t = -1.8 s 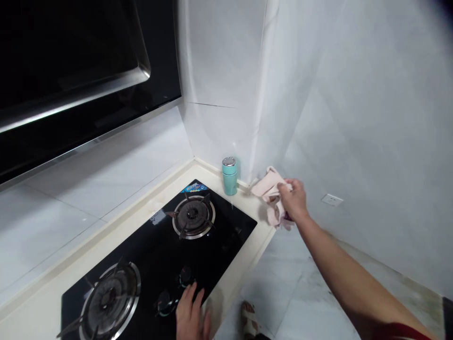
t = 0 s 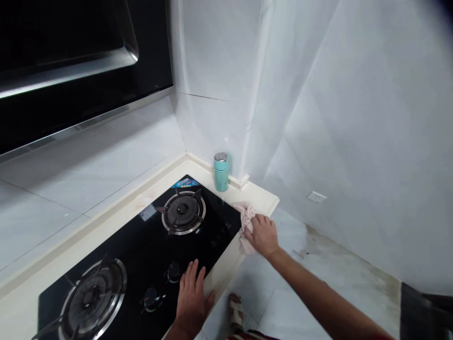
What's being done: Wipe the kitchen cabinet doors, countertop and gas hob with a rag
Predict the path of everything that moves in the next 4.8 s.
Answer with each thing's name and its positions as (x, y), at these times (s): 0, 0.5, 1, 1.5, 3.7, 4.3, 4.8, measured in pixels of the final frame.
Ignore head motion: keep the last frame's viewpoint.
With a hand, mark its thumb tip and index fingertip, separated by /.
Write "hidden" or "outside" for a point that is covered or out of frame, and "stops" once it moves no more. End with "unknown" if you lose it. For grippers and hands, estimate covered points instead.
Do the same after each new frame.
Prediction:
pink rag with purple print: (247, 227) (223, 280) (231, 238) (224, 229) (261, 197) (227, 267) (216, 311)
left hand: (207, 287)/(203, 269) (207, 287)/(202, 269) (207, 286)/(202, 270) (205, 285)/(201, 269) (204, 286)/(204, 273) (203, 301)/(200, 281) unknown
right hand: (248, 226)/(252, 221) (226, 257)/(227, 262) (251, 211)/(244, 208) (217, 237)/(214, 228) (259, 197)/(264, 191) (222, 278)/(232, 266) (216, 324)/(216, 293)

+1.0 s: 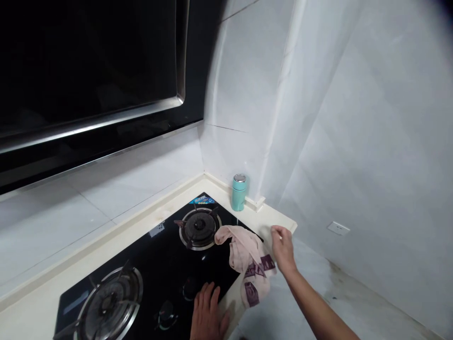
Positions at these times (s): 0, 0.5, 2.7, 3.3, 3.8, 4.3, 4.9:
pink rag with purple print: (248, 260) (239, 250) (278, 221) (242, 293) outside (235, 253) outside
left hand: (222, 309)/(218, 289) (221, 308)/(217, 289) (219, 310)/(219, 295) (220, 324)/(218, 300) unknown
right hand: (270, 231)/(262, 229) (234, 256)/(231, 246) (276, 220)/(280, 214) (240, 301)/(250, 291) outside/(234, 317) (218, 257)/(222, 247) outside

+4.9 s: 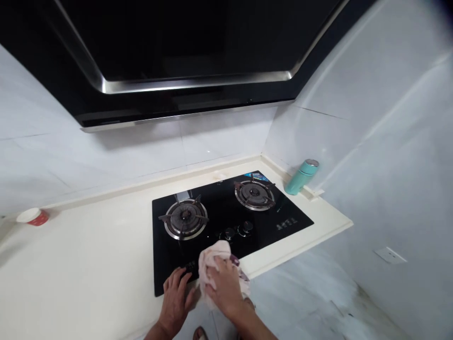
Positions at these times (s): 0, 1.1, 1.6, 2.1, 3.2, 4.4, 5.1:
pink rag with purple print: (220, 270) hidden (178, 281) (178, 281) (206, 292) (210, 252) (165, 284)

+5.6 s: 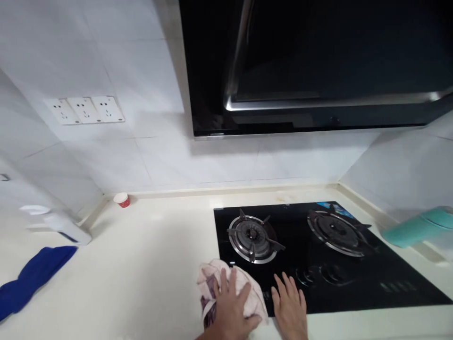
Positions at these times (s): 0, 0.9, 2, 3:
pink rag with purple print: (230, 293) (204, 241) (259, 330) (175, 319)
left hand: (255, 322)/(248, 286) (215, 245)/(216, 234) outside outside/(196, 303)
right hand: (274, 289)/(274, 275) (273, 289)/(276, 276) (298, 295)/(293, 282) (269, 303)/(276, 281)

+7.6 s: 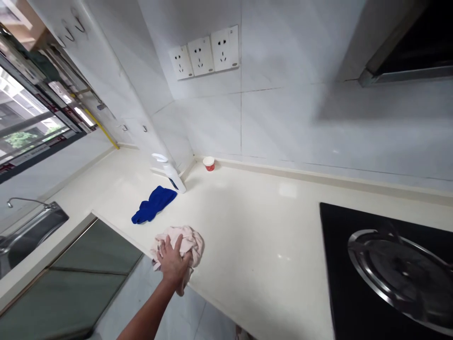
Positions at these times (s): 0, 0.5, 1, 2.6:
pink rag with purple print: (178, 250) (206, 201) (291, 198) outside
left hand: (187, 250)/(181, 235) (217, 198)/(211, 189) (307, 203)/(303, 189) (348, 306)/(349, 291)

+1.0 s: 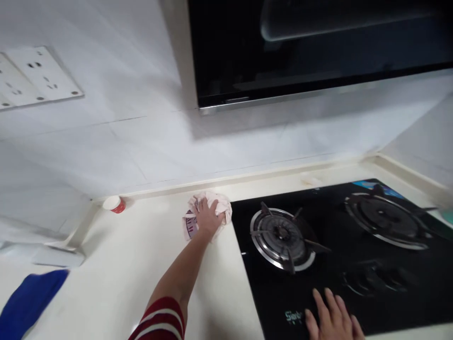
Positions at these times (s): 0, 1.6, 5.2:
pink rag with purple print: (207, 213) (332, 299) (336, 221)
left hand: (220, 213)/(214, 201) (265, 304)/(263, 286) (237, 287)/(237, 273)
right hand: (309, 313)/(315, 289) (324, 294)/(333, 272) (308, 216)/(301, 205)

